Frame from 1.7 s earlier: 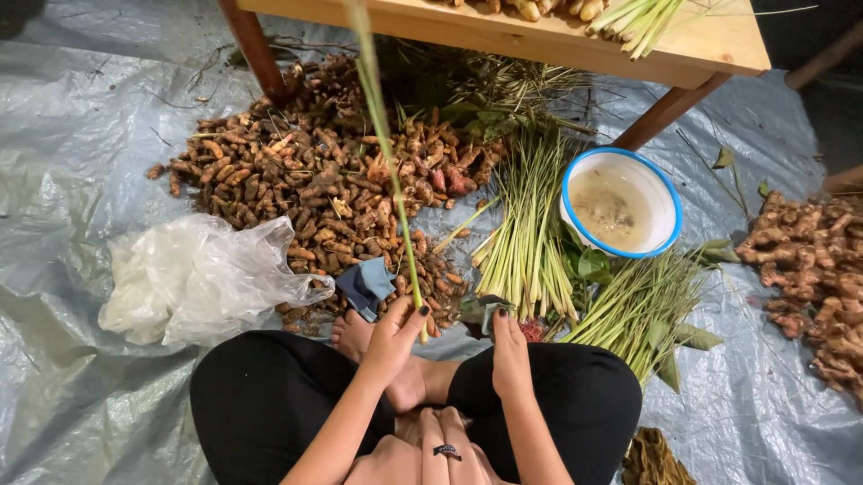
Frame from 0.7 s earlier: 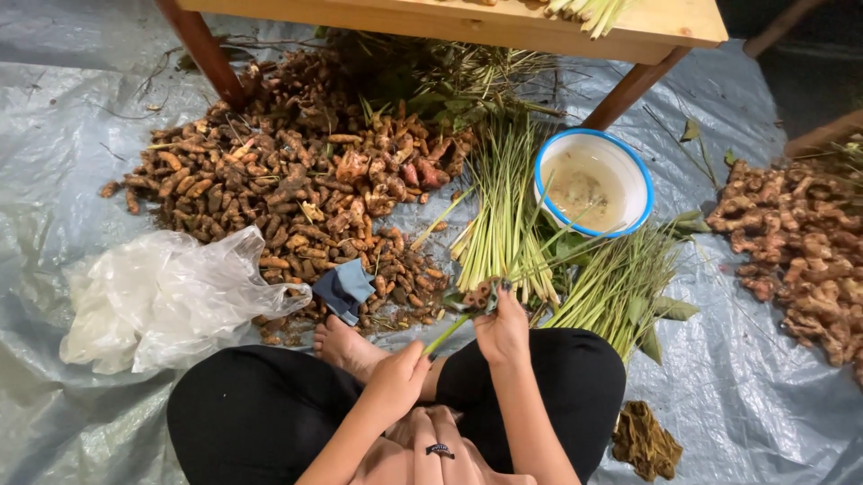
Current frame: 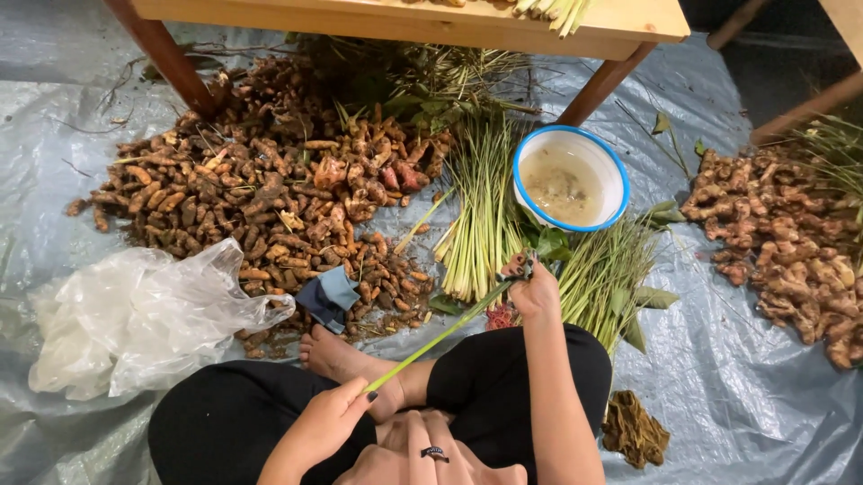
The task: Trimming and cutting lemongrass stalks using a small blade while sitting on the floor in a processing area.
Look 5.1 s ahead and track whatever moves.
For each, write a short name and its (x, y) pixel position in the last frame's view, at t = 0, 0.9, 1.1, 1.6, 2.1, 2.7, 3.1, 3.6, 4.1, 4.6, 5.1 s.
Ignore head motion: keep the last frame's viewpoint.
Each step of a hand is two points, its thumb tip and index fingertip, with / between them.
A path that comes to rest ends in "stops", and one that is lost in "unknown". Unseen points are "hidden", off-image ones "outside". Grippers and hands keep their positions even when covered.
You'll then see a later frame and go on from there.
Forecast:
long green lemongrass stalk: (488, 299) (473, 254) (478, 242) (446, 223) (364, 215) (282, 234) (317, 210) (348, 175) (532, 106) outside outside
small gray-green cloth: (518, 269) (444, 288) (452, 281) (420, 322) (400, 338) (385, 357) (396, 354) (419, 384) hidden hidden hidden
left hand: (364, 403)/(362, 407) (405, 349)/(399, 350) (409, 360)/(415, 345) (405, 352)/(404, 350) (387, 314)/(394, 301) (351, 312)/(347, 310) (374, 325)/(383, 311) (392, 317)/(401, 309) (412, 320)/(420, 288) (376, 318)/(379, 309) (382, 325)/(387, 317)
right hand: (532, 253)/(526, 252) (462, 283)/(442, 266) (469, 263)/(458, 260) (426, 300)/(413, 298) (402, 321)/(390, 328) (385, 363)/(369, 352) (389, 356)/(387, 365) (408, 366)/(395, 349) (476, 266)/(469, 255) (546, 50)/(537, 69) (549, 31)/(546, 48)

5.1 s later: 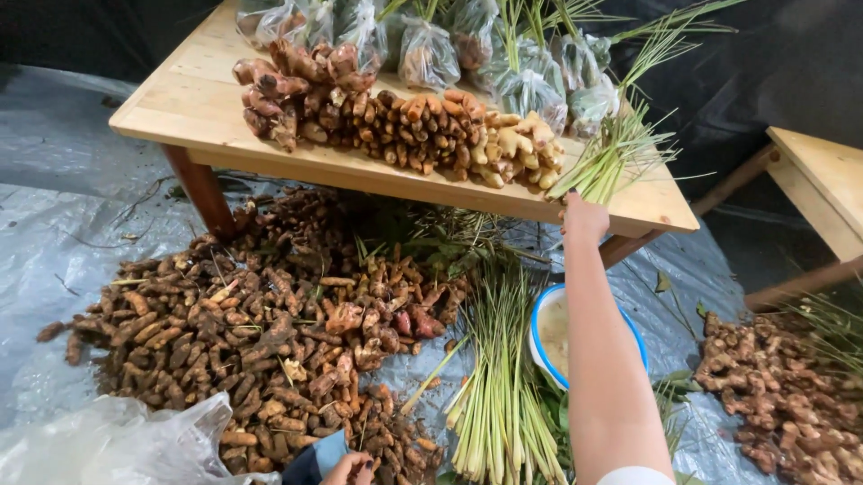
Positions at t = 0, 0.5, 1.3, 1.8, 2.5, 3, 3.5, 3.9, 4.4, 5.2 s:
slender yellow-green lemongrass stalk: hidden hidden hidden hidden (477, 420) (437, 381) (430, 370) (467, 370) (413, 359) (456, 365)
small gray-green cloth: hidden (481, 415) hidden hidden outside (465, 470) (449, 460) (451, 469) (440, 478) outside
left hand: (376, 466)/(381, 453) (375, 466)/(374, 458) outside outside (436, 479)/(436, 469) outside/(415, 482) outside/(425, 475) outside/(435, 484) (427, 474)/(396, 448) (432, 478)/(434, 478)
right hand: (576, 193)/(572, 206) (482, 401)/(476, 375) (535, 414)/(535, 414) (505, 424)/(510, 421) outside (463, 473)/(466, 450) (464, 460)/(455, 446) (457, 476)/(458, 461) (467, 480)/(473, 453) (463, 468)/(453, 459)

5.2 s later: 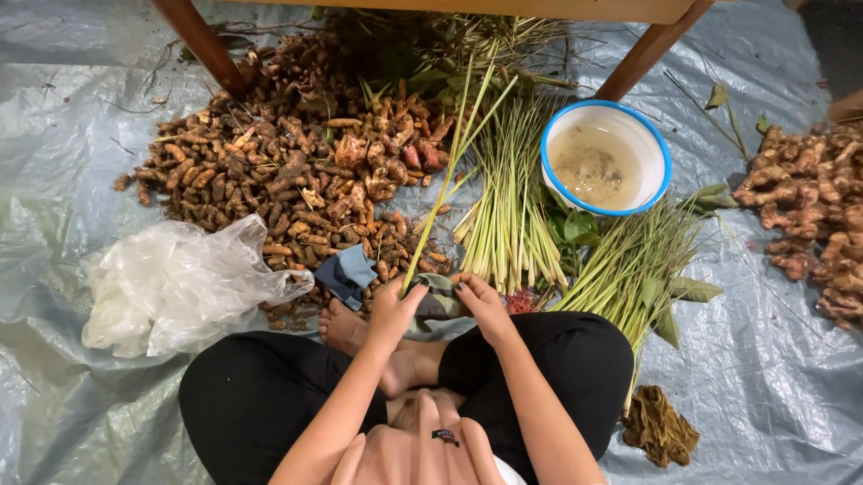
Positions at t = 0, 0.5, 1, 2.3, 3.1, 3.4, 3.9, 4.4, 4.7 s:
slender yellow-green lemongrass stalk: (444, 191) (486, 229) (504, 249) (496, 277) (474, 309) (435, 281) (477, 268) (490, 279) (491, 279)
small gray-green cloth: (438, 300) (465, 285) (471, 290) (476, 288) (520, 271) (528, 268) (474, 281) stops
left hand: (423, 285)/(428, 289) (455, 320)/(455, 310) (451, 326)/(451, 335) (448, 340)/(449, 354) (378, 375)/(374, 389) (352, 370)/(353, 381) (425, 343)/(429, 357) (451, 347)/(449, 358) (445, 345)/(450, 355)
right hand: (459, 287)/(450, 280) (477, 276)/(475, 274) (491, 272)/(481, 279) (492, 279)/(488, 268) (535, 271)/(527, 262) (543, 270)/(538, 264) (497, 280)/(489, 273) (491, 274)/(489, 259) (482, 280)/(473, 271)

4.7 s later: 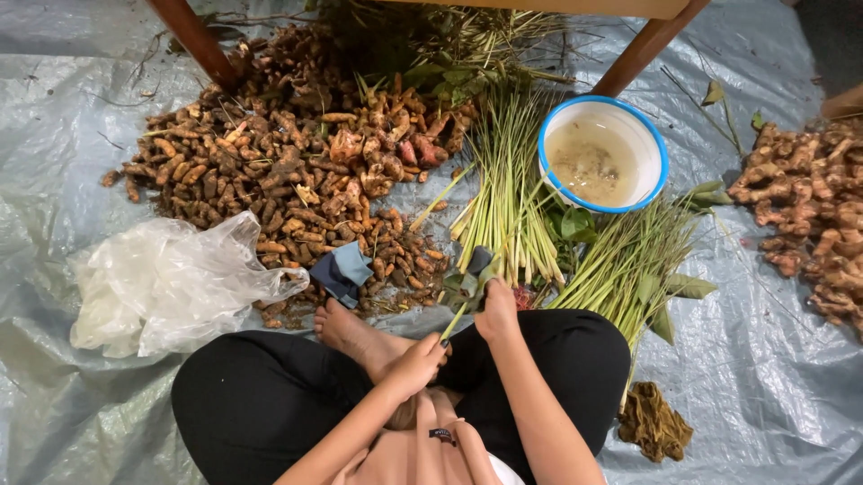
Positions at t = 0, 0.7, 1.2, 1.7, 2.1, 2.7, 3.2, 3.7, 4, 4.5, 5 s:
slender yellow-green lemongrass stalk: (487, 278) (430, 235) (399, 245) (344, 243) (336, 240) (325, 218) (451, 213) (464, 260) (480, 269) (454, 282) (441, 283)
small gray-green cloth: (469, 280) (428, 293) (421, 315) (413, 322) (413, 327) (430, 317) (430, 290) (432, 297) (459, 277) (472, 250) (483, 226)
left hand: (440, 344)/(446, 353) (431, 313)/(426, 307) (411, 277)/(417, 282) (360, 259)/(371, 259) (350, 253)/(361, 245) (410, 306)/(420, 306) (421, 323)/(426, 327) (427, 337)/(426, 340) (410, 346)/(410, 346) (357, 364)/(364, 371) (339, 372)/(346, 380)
right hand: (478, 279)/(469, 270) (436, 304)/(432, 288) (416, 310)/(424, 296) (418, 323)/(422, 306) (423, 320)/(418, 309) (442, 309)/(432, 300) (451, 295)/(443, 283) (448, 294)/(442, 280) (477, 273)/(474, 259) (495, 244)/(483, 239) (513, 223)/(502, 213)

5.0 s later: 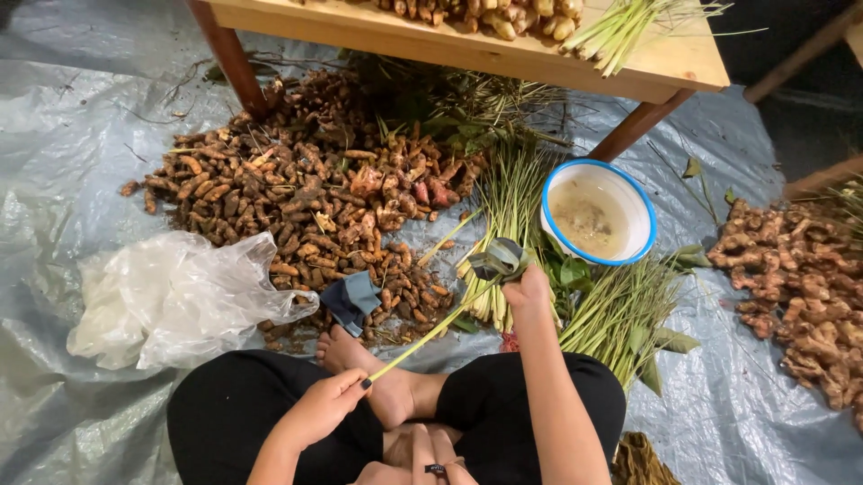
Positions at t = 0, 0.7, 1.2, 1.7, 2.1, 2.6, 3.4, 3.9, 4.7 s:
slender yellow-green lemongrass stalk: (461, 310) (431, 256) (464, 271) (468, 281) (461, 261) (392, 250) (393, 237) (419, 230) (402, 231)
small gray-green cloth: (498, 260) (466, 309) (437, 305) (452, 299) (427, 332) (412, 346) (419, 359) (422, 355) (423, 363)
left hand: (362, 390)/(368, 398) (387, 347)/(393, 354) (417, 348)/(428, 353) (426, 376)/(430, 388) (424, 362)/(431, 382) (408, 310)/(407, 309) (413, 323)/(423, 312) (419, 340)/(431, 332) (413, 339)/(420, 337)
right hand: (526, 260)/(516, 249) (486, 302)/(476, 297) (463, 295)/(448, 286) (471, 289)/(474, 282) (443, 323)/(442, 316) (416, 340)/(418, 327) (429, 352)/(421, 344) (422, 364)/(422, 370) (428, 374)/(428, 380)

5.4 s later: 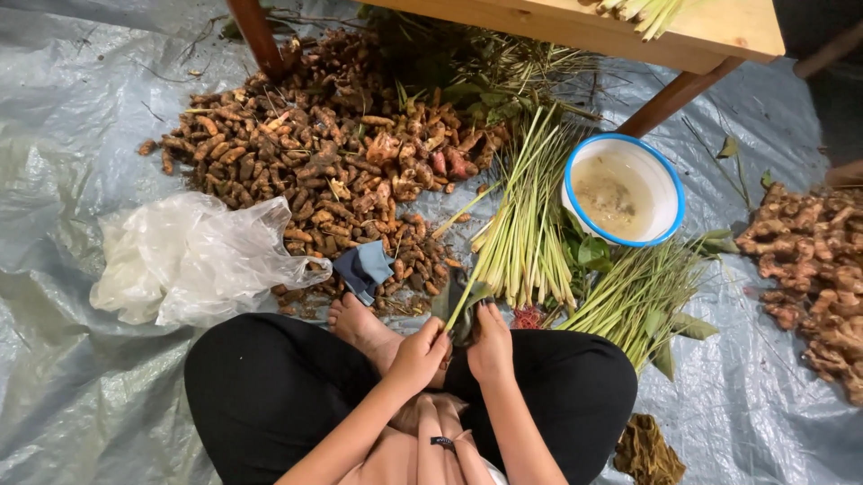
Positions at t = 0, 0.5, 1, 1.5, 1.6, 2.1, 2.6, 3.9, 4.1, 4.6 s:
slender yellow-green lemongrass stalk: (495, 224) (505, 257) (503, 264) (519, 292) (515, 297) (498, 300) (469, 265) (482, 209) (439, 193) (344, 211)
small gray-green cloth: (461, 300) (461, 298) (459, 302) (497, 288) (510, 281) (545, 261) (554, 273) (448, 309) (448, 315) (418, 340)
left hand: (449, 337)/(448, 340) (455, 334)/(450, 346) (458, 335)/(448, 351) (440, 354)/(438, 358) (431, 358)/(429, 367) (391, 362)/(384, 379) (381, 348)/(384, 361) (445, 341)/(450, 341) (419, 311)/(417, 285) (401, 292)/(407, 292)
right hand: (483, 306)/(481, 293) (474, 304)/(470, 297) (478, 304)/(469, 305) (531, 281)/(519, 277) (540, 276)/(528, 272) (583, 248)/(573, 244) (583, 266)/(573, 260) (465, 296)/(452, 291) (456, 305)/(444, 295) (428, 329)/(413, 325)

